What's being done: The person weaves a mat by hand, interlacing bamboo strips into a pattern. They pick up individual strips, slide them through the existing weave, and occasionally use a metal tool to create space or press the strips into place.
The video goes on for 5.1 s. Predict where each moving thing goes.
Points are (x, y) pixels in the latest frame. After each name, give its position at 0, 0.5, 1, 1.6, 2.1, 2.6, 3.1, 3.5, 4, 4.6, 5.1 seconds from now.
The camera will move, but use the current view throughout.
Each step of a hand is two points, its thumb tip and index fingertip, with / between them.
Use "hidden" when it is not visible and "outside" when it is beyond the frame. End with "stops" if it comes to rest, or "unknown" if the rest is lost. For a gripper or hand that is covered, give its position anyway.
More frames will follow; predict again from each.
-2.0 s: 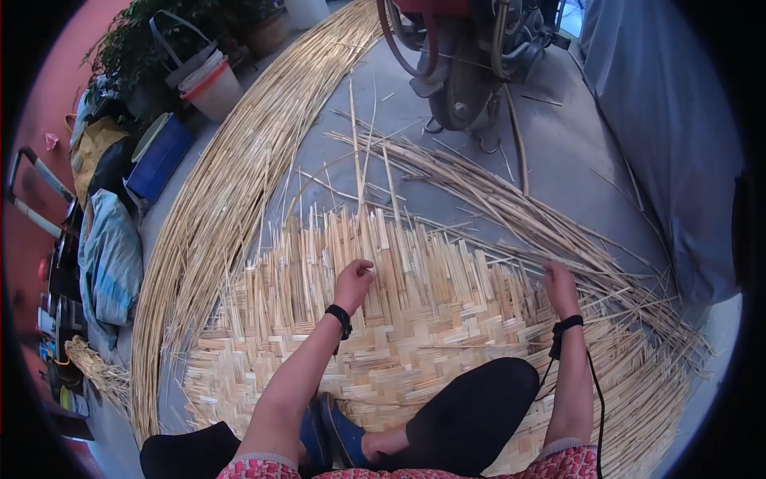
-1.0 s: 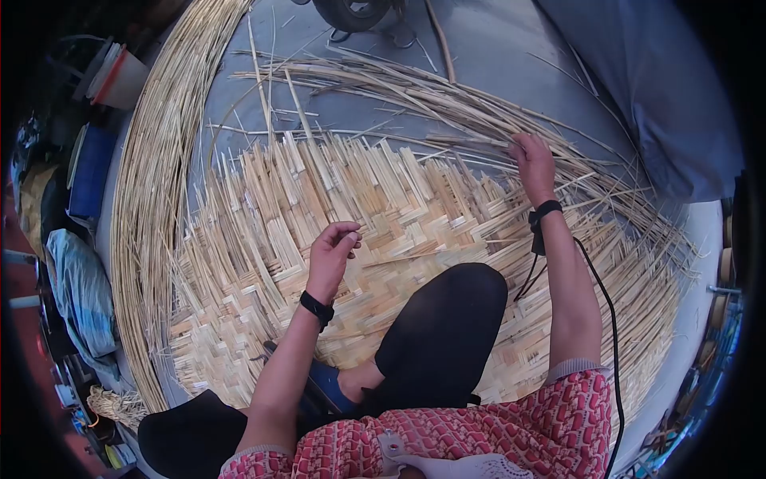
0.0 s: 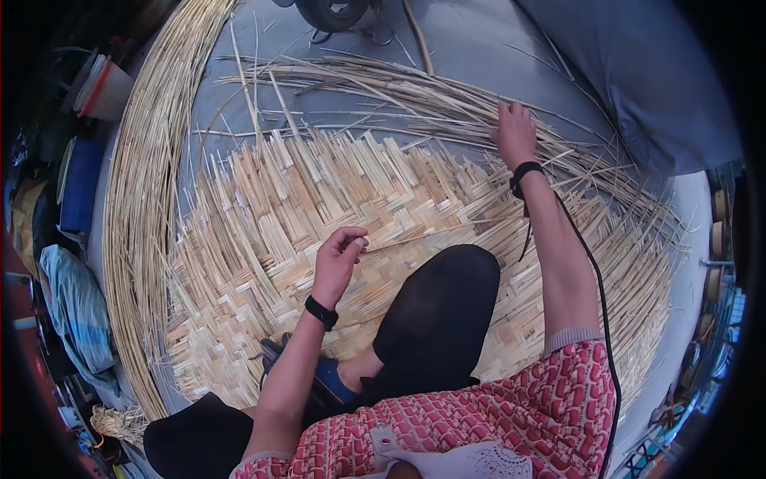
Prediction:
long split bamboo strip: hidden hidden (465, 288) (109, 365) (208, 321) (214, 295) (234, 281) (202, 282) (220, 263) (233, 246) (215, 270)
left hand: (362, 242)/(366, 234) (352, 250)/(355, 242) (450, 296)/(448, 263) unknown
right hand: (491, 117)/(495, 115) (462, 136)/(457, 130) (507, 255)/(511, 269) (198, 314)/(176, 312) (250, 326)/(248, 313) (294, 276)/(295, 272) (313, 259)/(315, 252) (283, 266)/(293, 266) (272, 192)/(281, 192) (352, 185)/(347, 185) (322, 174)/(317, 168)

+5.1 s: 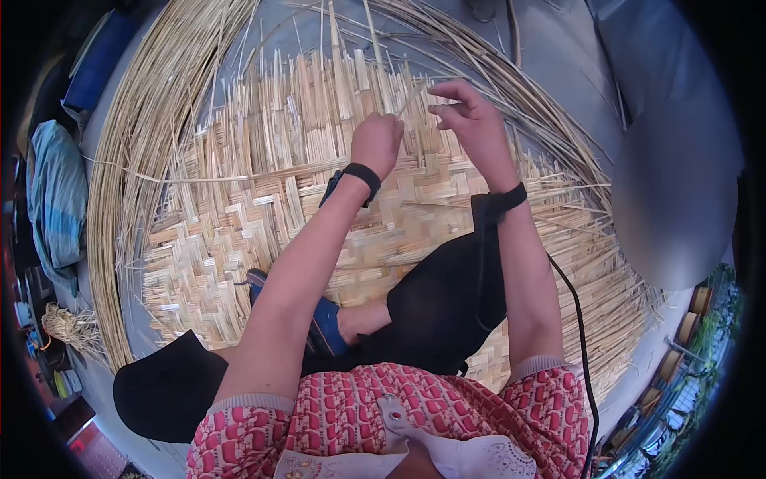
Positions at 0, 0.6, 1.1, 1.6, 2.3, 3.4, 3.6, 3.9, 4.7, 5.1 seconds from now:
long split bamboo strip: (257, 176) (257, 176) (257, 176) (257, 176) (257, 176) (257, 176) (257, 176) (230, 177) stops
left hand: (406, 128)/(394, 124) (376, 111)/(394, 121) (374, 107)/(388, 112) (353, 136)/(343, 111) (433, 158)/(436, 154) (440, 147)/(440, 130) (324, 142)/(320, 129) (310, 165)/(301, 168) (405, 132)/(405, 114) (423, 113)/(419, 108)
right hand: (440, 106)/(436, 98) (402, 125)/(410, 116) (399, 118)/(410, 116) (441, 135)/(449, 130) (493, 120)/(510, 127) (450, 124)/(444, 118) (451, 107)/(449, 113) (441, 113)/(455, 108) (423, 129)/(421, 128) (421, 131)/(423, 134)

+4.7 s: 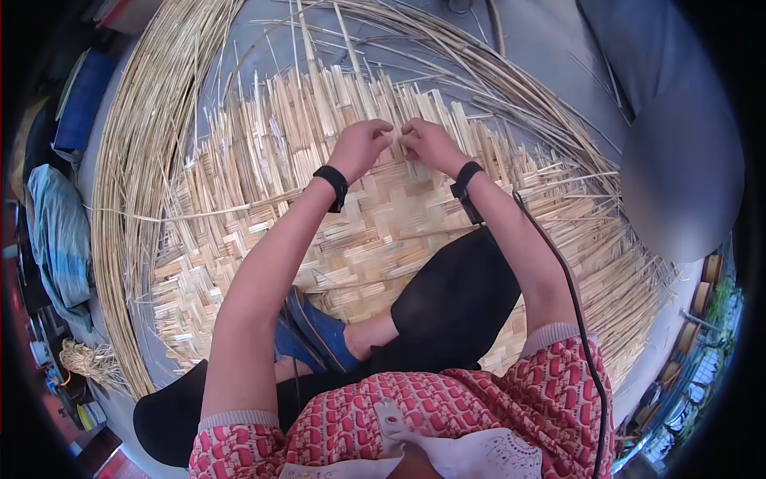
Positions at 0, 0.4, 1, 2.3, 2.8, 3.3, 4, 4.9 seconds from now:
long split bamboo strip: (221, 212) (221, 212) (221, 212) (221, 212) (205, 200) (370, 118) (364, 103) (343, 95)
left hand: (390, 143)/(388, 124) (406, 121)/(402, 116) (266, 113)/(272, 73) (283, 249)/(268, 249) (240, 218)/(244, 207) (293, 165)/(286, 165) (290, 180)/(292, 174) (282, 179)/(289, 158)
right hand: (409, 138)/(407, 136) (407, 140)/(410, 142) (416, 168)/(411, 155) (441, 186)/(432, 172) (302, 195)/(297, 188) (327, 168)/(327, 170) (324, 175)/(324, 176) (312, 170)/(319, 167)

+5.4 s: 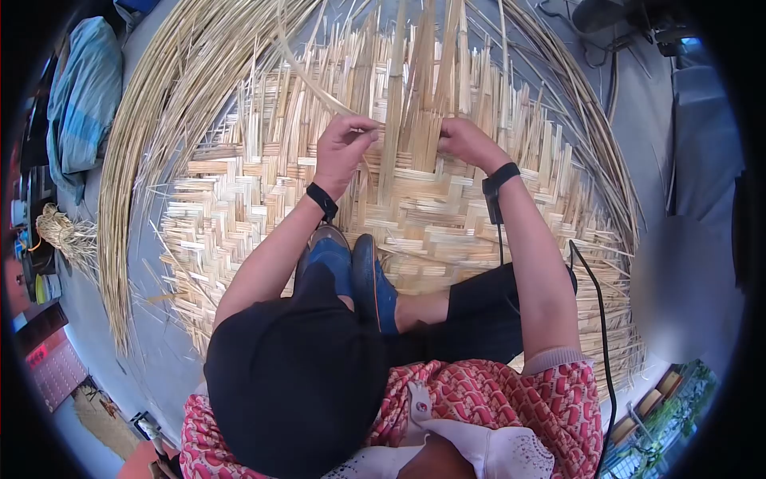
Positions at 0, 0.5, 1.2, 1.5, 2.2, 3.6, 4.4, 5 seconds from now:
long split bamboo strip: (329, 102) (325, 116) (395, 90) (417, 85) (424, 80) (275, 131) (331, 87) (329, 89)
left hand: (374, 133)/(373, 123) (328, 148)/(331, 147) (337, 96)/(349, 98) (339, 96)/(338, 92) (364, 113)/(344, 100) (243, 135)/(236, 127) (279, 120)/(289, 104) (310, 135)/(310, 120)
right hand: (430, 144)/(424, 134) (433, 128)/(431, 96) (378, 142)/(386, 152) (385, 148)/(392, 160) (382, 146)/(396, 166) (359, 158)/(346, 138) (323, 139)/(334, 144) (323, 133)/(330, 132)

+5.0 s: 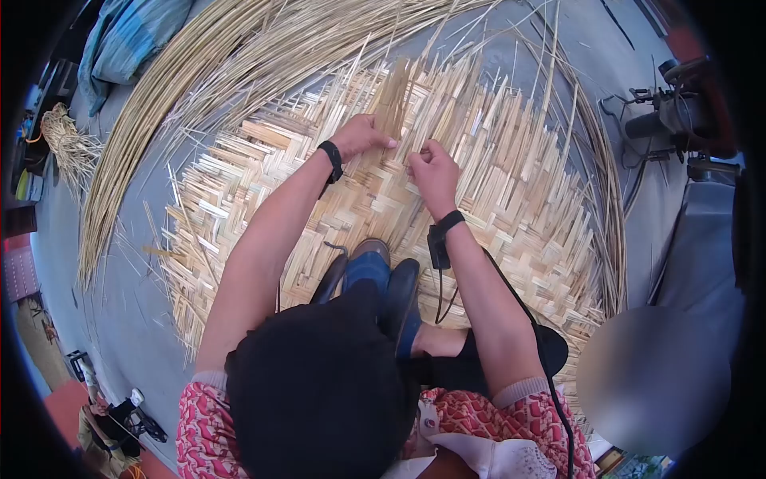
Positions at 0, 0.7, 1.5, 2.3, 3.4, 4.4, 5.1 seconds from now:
long split bamboo strip: (425, 114) (303, 108) (315, 113) (369, 96) (290, 103) (219, 136) hidden
left hand: (394, 149)/(395, 134) (272, 91)/(265, 81) (321, 129)/(327, 118) (348, 126)/(350, 112) (308, 104)/(301, 102) (139, 132)/(148, 134) (389, 111)/(380, 110)
right hand: (412, 153)/(417, 154) (399, 157)/(400, 154) (360, 141)/(359, 135) (363, 139)/(367, 142) (413, 164)/(412, 148) (449, 200)/(450, 173) (618, 381)/(626, 369)

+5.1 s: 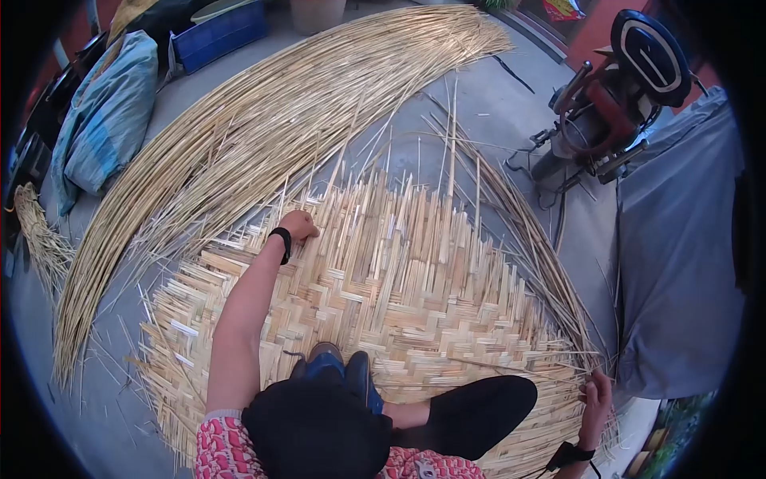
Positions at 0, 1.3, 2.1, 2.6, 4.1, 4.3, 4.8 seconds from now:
tapered flat bamboo strip: (339, 162) (318, 148) (324, 203) (308, 226) (423, 303) (419, 294) (403, 287)
left hand: (317, 232)/(310, 233) (312, 196)/(313, 196) (288, 214)/(296, 214) (333, 247)/(335, 244) (427, 305)/(418, 293) (456, 348)/(450, 335) (437, 335)/(436, 325)
right hand: (591, 385)/(596, 372) (370, 361)/(366, 354) (311, 245)/(302, 258) (377, 301)/(380, 299) (509, 420)/(514, 412) (472, 390)/(480, 381) (469, 381)/(471, 376)

